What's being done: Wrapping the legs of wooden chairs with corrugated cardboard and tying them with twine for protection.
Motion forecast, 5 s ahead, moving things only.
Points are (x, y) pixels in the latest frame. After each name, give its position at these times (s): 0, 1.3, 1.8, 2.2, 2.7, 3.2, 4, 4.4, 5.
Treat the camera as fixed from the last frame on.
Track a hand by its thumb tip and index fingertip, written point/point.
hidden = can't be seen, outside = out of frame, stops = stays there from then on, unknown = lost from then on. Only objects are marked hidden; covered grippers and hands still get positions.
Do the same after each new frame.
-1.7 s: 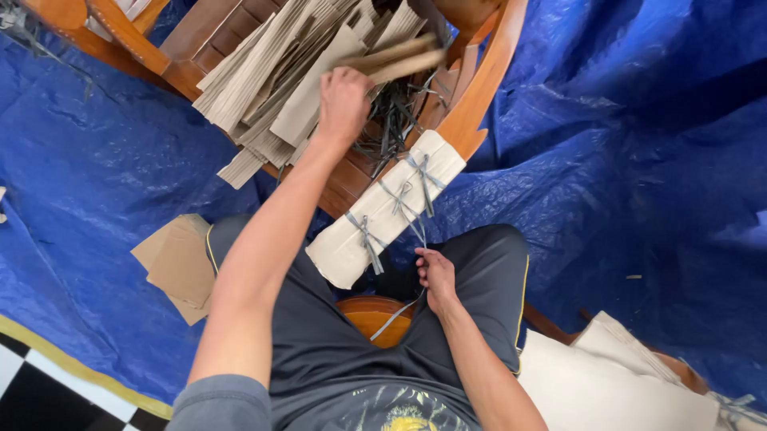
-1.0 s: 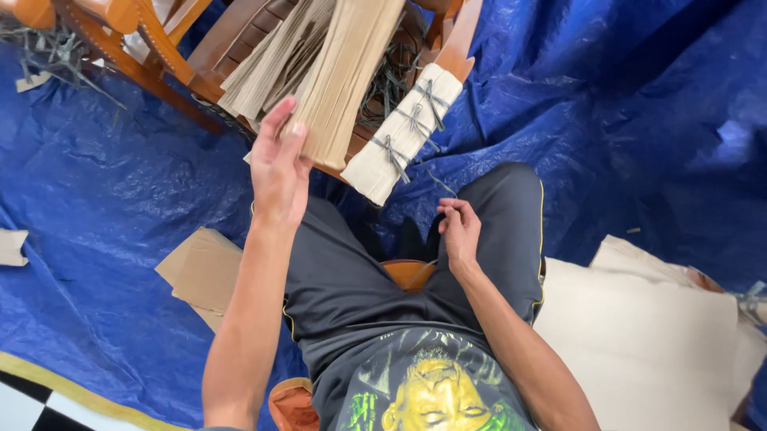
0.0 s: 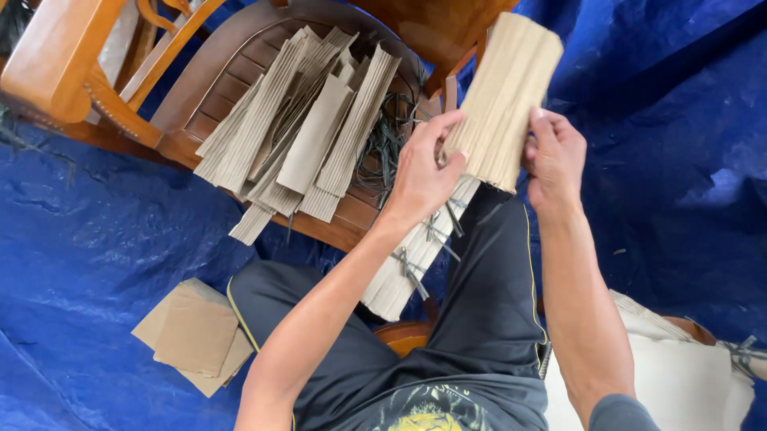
brown corrugated cardboard piece: (501, 102) (493, 58) (484, 50) (485, 68) (491, 63) (486, 67) (483, 61) (484, 60) (486, 85)
grey plastic twine strip: hidden (499, 198) hidden hidden hidden hidden (499, 174) (499, 172) (495, 153)
left hand: (460, 153)/(459, 114) (482, 102)/(463, 75) (489, 109)/(460, 83) (494, 134)/(457, 106) (495, 147)/(453, 102) (502, 144)/(453, 106) (487, 151)/(446, 103) (488, 149)/(449, 106) (498, 144)/(449, 101)
right hand: (541, 111)/(533, 116) (492, 101)/(474, 110) (461, 57)/(498, 53) (462, 68)/(497, 56) (471, 65)/(500, 61) (465, 66)/(495, 66) (463, 65)/(491, 65) (466, 59)/(487, 64) (494, 157)/(505, 151)

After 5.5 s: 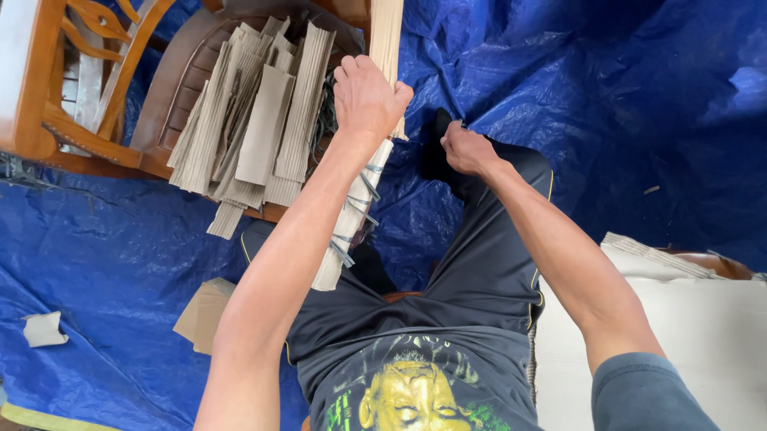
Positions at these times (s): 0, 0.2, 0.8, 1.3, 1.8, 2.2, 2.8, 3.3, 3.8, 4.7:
brown corrugated cardboard piece: (385, 57) (383, 56) (358, 83) (344, 84) (340, 87) (349, 91) (345, 85) (346, 83) (346, 77) (338, 63)
grey plastic twine strip: (463, 125) (461, 127) (455, 141) (467, 145) (445, 140) (450, 144) (426, 64) (422, 141) (415, 139) (427, 62)
left hand: (397, 84)/(366, 73) (398, 84)/(368, 71) (401, 89)/(371, 80) (403, 92)/(367, 78) (403, 97)/(371, 74) (408, 100)/(372, 76) (404, 93)/(364, 74) (402, 91)/(363, 69) (404, 90)/(367, 73) (402, 75)/(361, 53)
right hand: (445, 139)/(453, 134) (441, 130)/(441, 112) (401, 90)/(397, 85) (408, 109)/(408, 112) (399, 77)/(393, 79) (411, 69)/(414, 68) (442, 48)/(450, 58) (385, 73)/(378, 70) (387, 72)/(379, 65) (401, 47)/(395, 38)

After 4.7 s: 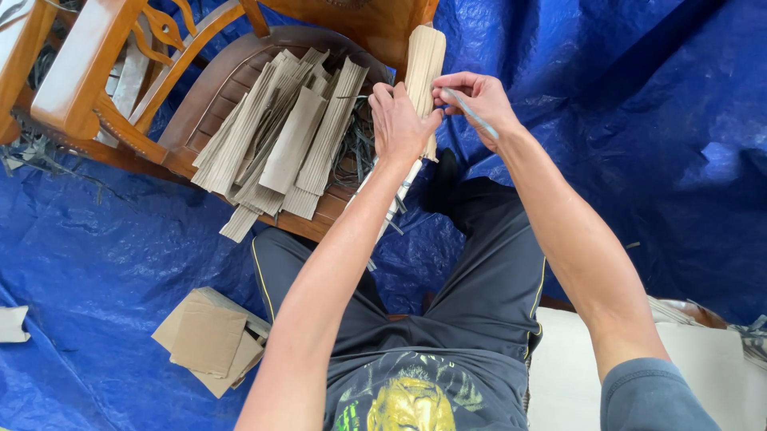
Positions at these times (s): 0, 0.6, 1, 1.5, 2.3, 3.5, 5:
grey plastic twine strip: (461, 105) (411, 74) (430, 93) (420, 76) (406, 105) (421, 92) (421, 63)
left hand: (438, 114)/(404, 91) (415, 96)/(407, 92) (437, 57)/(430, 49) (411, 109)/(393, 50) (405, 82)/(405, 84) (367, 57)/(371, 74) (419, 35)/(415, 48)
right hand: (441, 90)/(436, 82) (422, 82)/(422, 83) (411, 89)/(413, 81) (417, 72)/(408, 85) (417, 97)/(419, 90) (443, 87)/(438, 92) (411, 89)/(407, 75)

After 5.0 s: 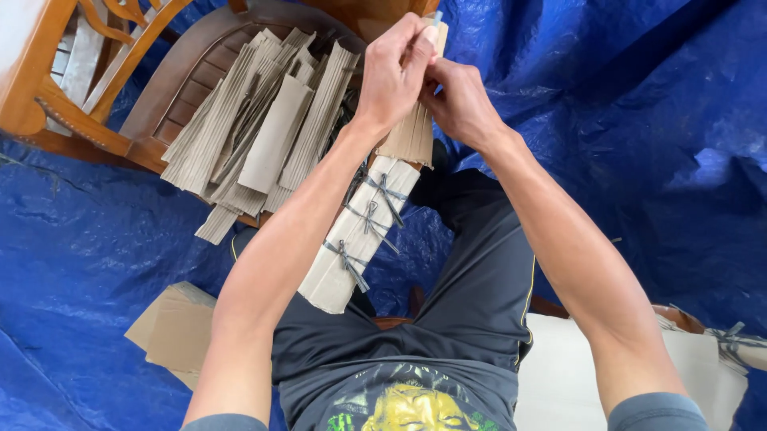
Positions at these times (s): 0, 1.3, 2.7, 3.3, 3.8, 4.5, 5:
grey plastic twine strip: (429, 60) (426, 79) (425, 88) stops
left hand: (431, 33)/(426, 45) (419, 80)/(416, 78) (318, 147)/(321, 138) (362, 170)/(361, 162) (324, 152)/(321, 143) (335, 154)/(337, 143) (357, 147)/(358, 150)
right hand: (418, 88)/(414, 73) (429, 77)/(440, 75) (462, 150)/(462, 154) (395, 142)/(396, 149) (391, 140)/(393, 145) (381, 165)/(383, 167) (375, 182)/(378, 185)

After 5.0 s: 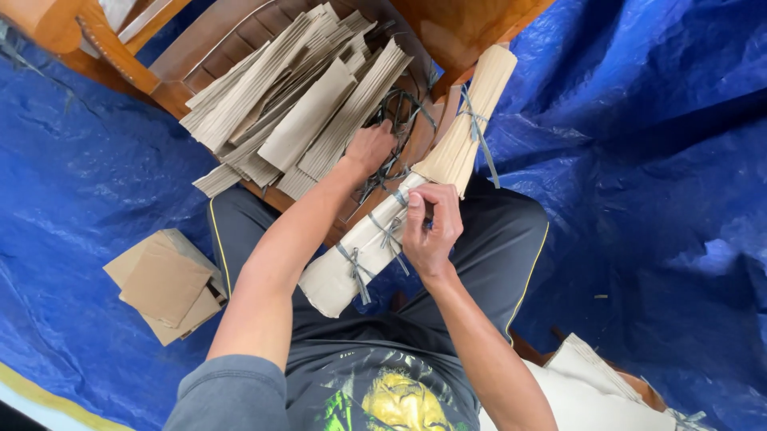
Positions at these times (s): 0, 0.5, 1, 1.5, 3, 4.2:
grey plastic twine strip: (393, 122) (354, 82) (421, 208) (503, 181) (477, 168) (495, 168)
left hand: (387, 145)/(386, 148) (354, 103)/(364, 107) (405, 185)/(421, 190) (479, 197)/(473, 177) (449, 154)/(447, 149) (443, 126)/(441, 123)
right hand: (414, 192)/(416, 195) (417, 178)/(417, 179) (431, 228)/(466, 211) (512, 247)/(493, 250) (460, 158)/(455, 151) (524, 169)/(520, 161)

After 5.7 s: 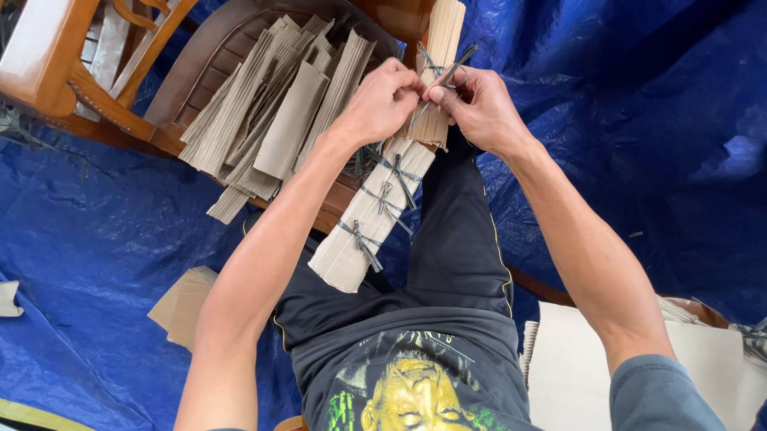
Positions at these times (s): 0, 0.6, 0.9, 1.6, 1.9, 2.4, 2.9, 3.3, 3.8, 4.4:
grey plastic twine strip: (431, 91) (431, 95) (427, 93) (432, 102) (436, 101) (428, 96) (414, 94) (428, 96) (423, 102) (424, 103)
left hand: (415, 92)/(420, 91) (425, 77)/(423, 94) (399, 72)/(411, 85) (414, 86)/(410, 91) (430, 99)/(418, 100) (415, 90)/(408, 96) (425, 86)/(417, 91) (427, 84)/(416, 70) (420, 110)/(407, 110) (424, 102)/(418, 94)
right hand: (431, 90)/(430, 96) (433, 108)/(436, 92) (448, 102)/(454, 103) (460, 99)/(465, 112) (448, 76)/(454, 86) (432, 97)/(441, 97) (420, 87)/(425, 86) (425, 88)/(425, 89) (424, 91)/(430, 94) (429, 101)/(436, 98)

